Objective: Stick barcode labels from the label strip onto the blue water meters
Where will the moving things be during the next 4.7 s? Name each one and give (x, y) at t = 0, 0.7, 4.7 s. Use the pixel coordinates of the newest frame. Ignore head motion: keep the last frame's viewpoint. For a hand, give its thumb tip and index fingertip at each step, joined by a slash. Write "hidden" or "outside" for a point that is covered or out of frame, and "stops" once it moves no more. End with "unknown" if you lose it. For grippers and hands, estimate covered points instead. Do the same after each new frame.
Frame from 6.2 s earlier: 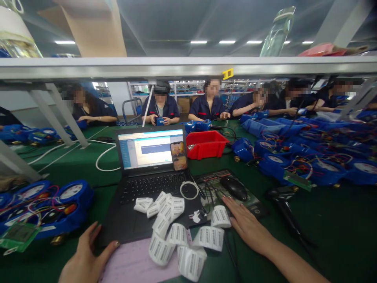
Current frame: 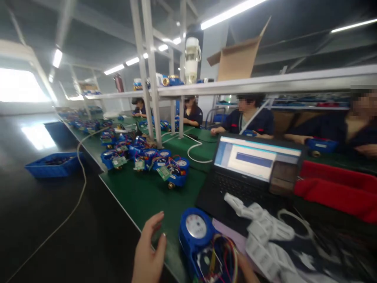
left hand: (164, 233)/(163, 217) (188, 236)/(209, 227) unknown
right hand: (220, 234)/(209, 233) outside outside

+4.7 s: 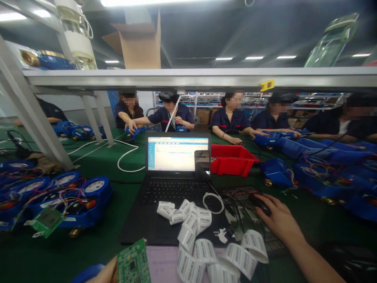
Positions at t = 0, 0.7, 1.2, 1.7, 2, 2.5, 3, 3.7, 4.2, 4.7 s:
white barcode label strip: (203, 244) (203, 244) (203, 244) (203, 244) (203, 244) (203, 244) (203, 244) (203, 244) (202, 246) (213, 250)
black computer mouse: (259, 204) (260, 204) (269, 208) stops
right hand: (259, 206)/(256, 196) (259, 205)/(256, 196) (280, 210)/(282, 201) (290, 237)/(284, 223) (291, 235)/(284, 224) unknown

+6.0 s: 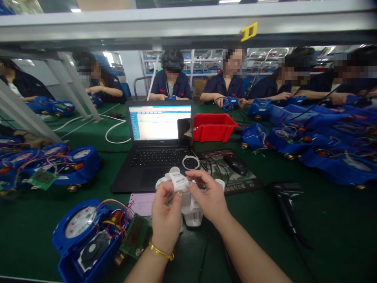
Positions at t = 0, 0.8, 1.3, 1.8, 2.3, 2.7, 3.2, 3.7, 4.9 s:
blue water meter with circuit board: (90, 240) (90, 240) (90, 240) (90, 240) (95, 257) (93, 252) (102, 245) (98, 242) (98, 244)
white barcode label strip: (187, 195) (173, 197) (175, 196) (162, 212) stops
single white barcode label: hidden hidden hidden (192, 181) (184, 194) (178, 226) (111, 268) (109, 262) (108, 262)
left hand: (182, 191)/(178, 192) (171, 187)/(171, 198) (163, 193)/(168, 194) (197, 278)/(187, 233) outside/(140, 210) (122, 243)/(134, 203) (107, 219)/(109, 194) stops

